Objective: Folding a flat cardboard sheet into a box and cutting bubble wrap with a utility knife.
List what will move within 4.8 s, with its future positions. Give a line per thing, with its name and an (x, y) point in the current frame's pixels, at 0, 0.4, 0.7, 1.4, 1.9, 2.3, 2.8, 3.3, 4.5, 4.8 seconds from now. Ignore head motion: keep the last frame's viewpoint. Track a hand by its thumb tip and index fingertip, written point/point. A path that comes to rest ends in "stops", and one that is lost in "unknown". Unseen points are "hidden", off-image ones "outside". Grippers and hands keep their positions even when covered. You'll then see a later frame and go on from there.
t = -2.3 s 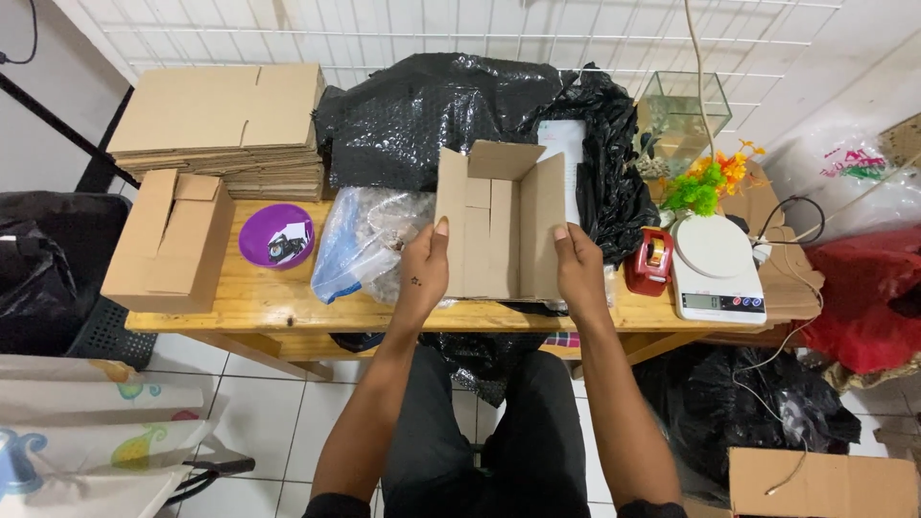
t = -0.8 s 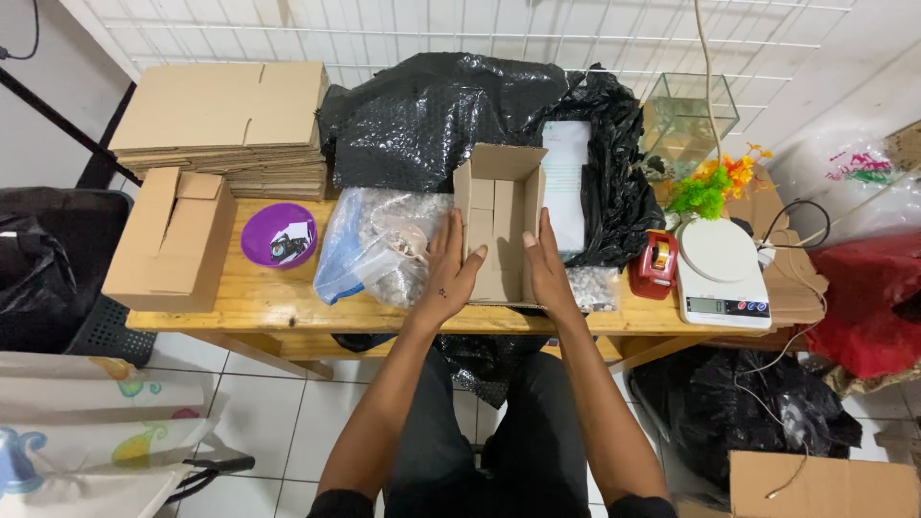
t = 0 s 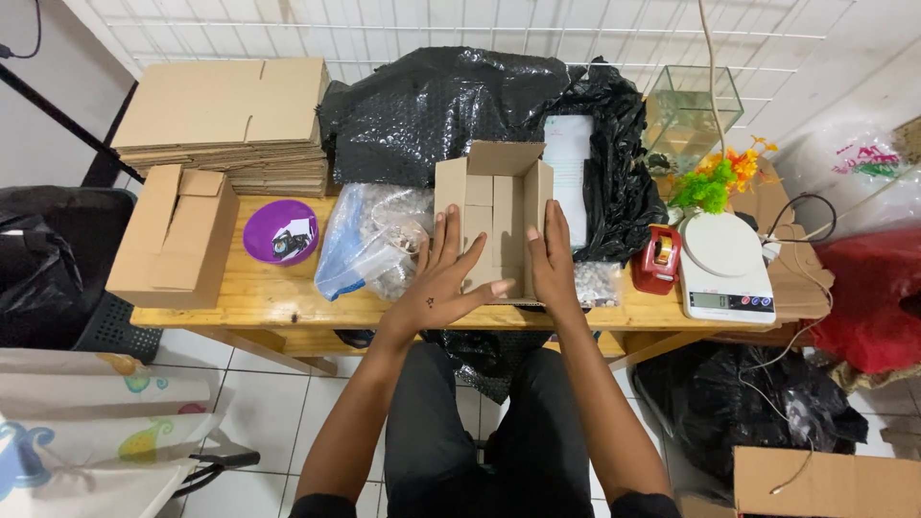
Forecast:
open cardboard box: (497, 227) (496, 230) (495, 232) (498, 231) (496, 228) (493, 227) (495, 229) (494, 229) (507, 233) (543, 208)
left hand: (510, 288)/(486, 235) (512, 318)/(483, 237) (510, 339)/(488, 244) (504, 328)/(485, 243) (504, 331)/(486, 241) (503, 330)/(488, 240) (500, 318)/(488, 250) (496, 309)/(484, 261) (478, 261)/(448, 214) (509, 248)/(475, 199)
right hand: (533, 230)/(551, 197) (533, 228)/(549, 198) (534, 229)/(550, 201) (541, 198)/(556, 180) (519, 126)/(519, 148) (509, 129)/(525, 118) (511, 132)/(513, 153) (508, 131)/(511, 164) (535, 253)/(570, 199) (572, 232)/(609, 176)

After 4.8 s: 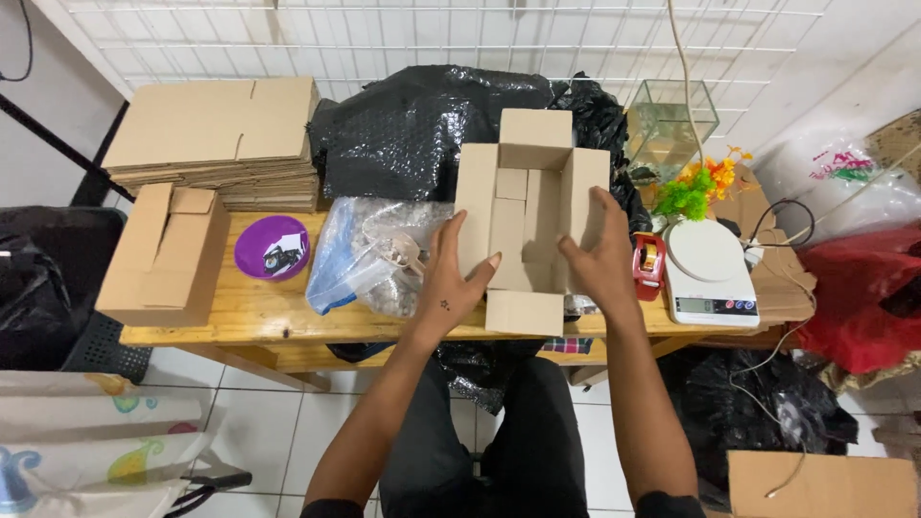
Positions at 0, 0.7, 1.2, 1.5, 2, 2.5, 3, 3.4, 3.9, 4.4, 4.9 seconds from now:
open cardboard box: (530, 219) (551, 197) (535, 197) (535, 198) (527, 197) (533, 192) stops
black bubble wrap sheet: (412, 134) (412, 134) (412, 134) (412, 134) (412, 134) (412, 134) (412, 134) (412, 134) (400, 79) (377, 69) (417, 180)
left hand: (497, 258)/(463, 211) (514, 246)/(494, 215) (505, 243)/(477, 206) (490, 244)/(470, 211) (450, 511)/(507, 511) (527, 373)/(536, 335) (435, 239)/(434, 216) (408, 200)/(416, 166) (327, 75)/(331, 58) (294, 77)/(282, 32) (328, 126)/(340, 102)
right hand: (559, 241)/(593, 186) (581, 214)/(603, 174) (555, 206)/(591, 175) (566, 197)/(605, 169) (561, 206)/(598, 176) (639, 240)/(659, 218) (609, 222)/(630, 200) (621, 225)/(637, 208) (605, 223)/(615, 203) (555, 217)/(567, 183) (509, 227)/(504, 206)

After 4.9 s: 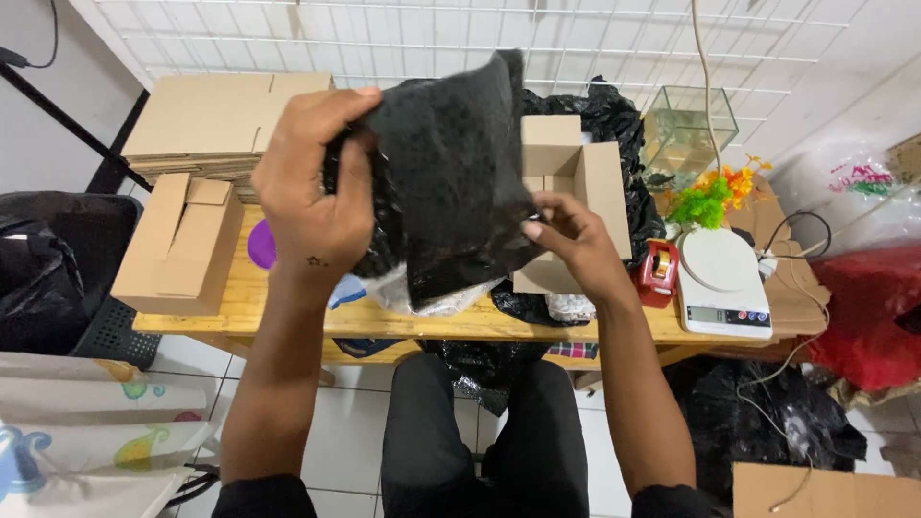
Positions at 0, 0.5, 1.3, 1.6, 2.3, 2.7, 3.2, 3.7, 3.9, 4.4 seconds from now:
black bubble wrap sheet: (439, 180) (475, 242) (445, 221) (456, 230) (523, 233) (521, 255) (525, 298) (484, 310) (481, 309) (500, 328)
left hand: (356, 124)/(370, 101) (359, 135)/(363, 117) (357, 170)/(381, 149) (379, 180)/(401, 161) (427, 228)/(451, 199) (421, 220)/(414, 162) (511, 274)/(503, 186) (450, 244)/(480, 231) (437, 257)/(461, 234) (437, 281)/(447, 229)
right hand: (526, 229)/(522, 209) (588, 292)/(593, 248) (541, 371)/(536, 312) (539, 371)/(531, 295) (611, 276)/(621, 233) (619, 268)/(620, 230) (536, 311)/(518, 291) (561, 331)/(549, 292) (572, 321)/(565, 283) (589, 316)/(587, 287)

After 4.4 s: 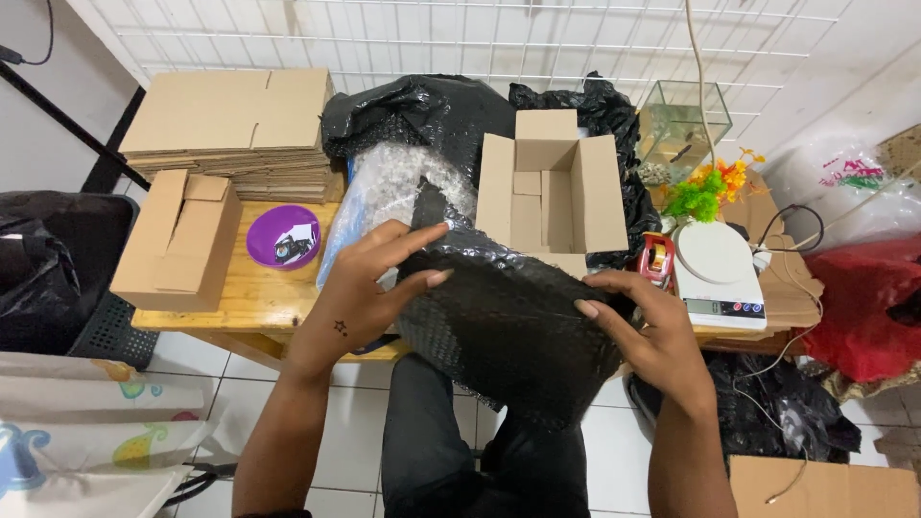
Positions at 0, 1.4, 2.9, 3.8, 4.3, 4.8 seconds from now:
black bubble wrap sheet: (501, 319) (498, 335) (447, 314) (426, 298) stops
left hand: (438, 273)/(448, 221) (438, 257)/(436, 222) (443, 265)/(436, 255) (420, 275)/(418, 271) (420, 273)/(422, 271) (423, 269)/(427, 265)
right hand: (588, 308)/(586, 279) (585, 315)/(581, 296) (562, 30)/(566, 28) outside outside outside

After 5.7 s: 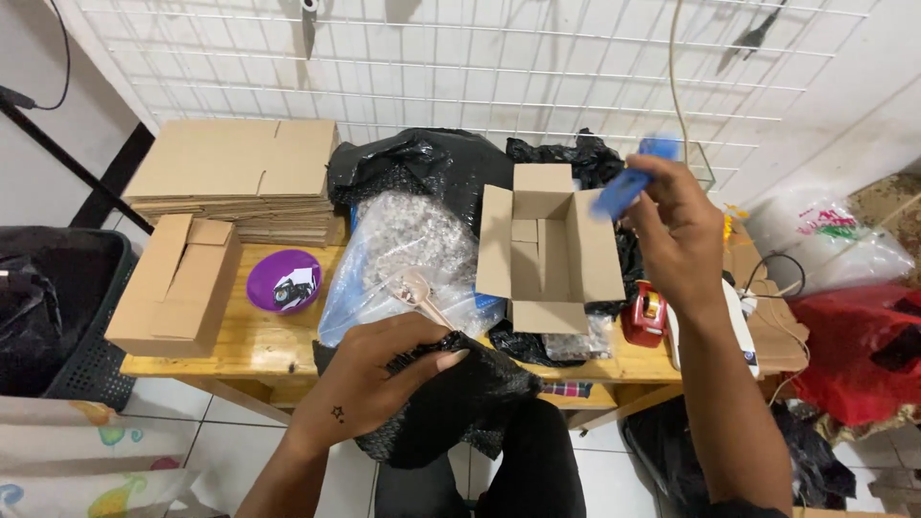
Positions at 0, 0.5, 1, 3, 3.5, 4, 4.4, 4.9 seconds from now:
black bubble wrap sheet: (446, 396) (457, 407) (458, 408) hidden (388, 248) (379, 270) (381, 272) (383, 278)
blue utility knife: (633, 180) (676, 250) (631, 294) (608, 327) (611, 322) (601, 328) (509, 357) (506, 345)
left hand: (453, 359)/(450, 346) (465, 366)/(469, 353) (457, 353)/(470, 345) unknown
right hand: (636, 190)/(632, 162) (678, 251)/(667, 251) (625, 332)/(619, 265) (591, 349)/(587, 336) (596, 338)/(591, 324) (579, 346)/(577, 334) (493, 367)/(492, 361) (487, 365)/(500, 377)

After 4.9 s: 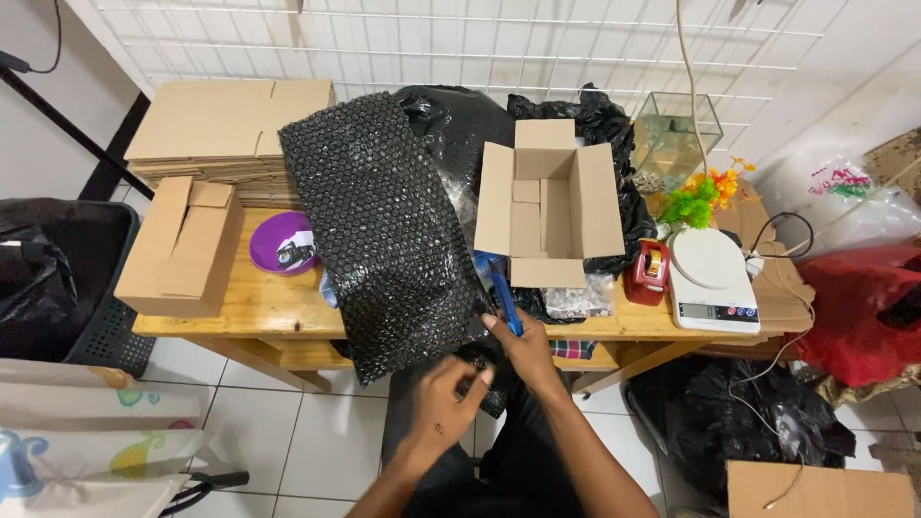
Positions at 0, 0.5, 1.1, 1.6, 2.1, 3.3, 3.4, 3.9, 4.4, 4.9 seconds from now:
blue utility knife: (505, 298) (506, 302) (514, 310) (513, 309) (511, 315) (532, 358) (535, 362) (527, 380) (514, 366) (511, 360)
left hand: (494, 373)/(470, 387) (469, 338)/(480, 333) (472, 330)/(482, 333) (461, 361)/(470, 367) (481, 330)/(485, 326) (479, 327)/(482, 327) (480, 327)/(484, 324) (485, 328)/(491, 325) stops
right hand: (487, 320)/(500, 331) (484, 326)/(495, 329) (498, 324)/(500, 334) (499, 324)/(510, 341) (506, 328)/(498, 326) (536, 375)/(528, 382) (541, 377)/(531, 372) (540, 402)/(538, 398) (521, 386)/(522, 387) (517, 382)/(515, 381)

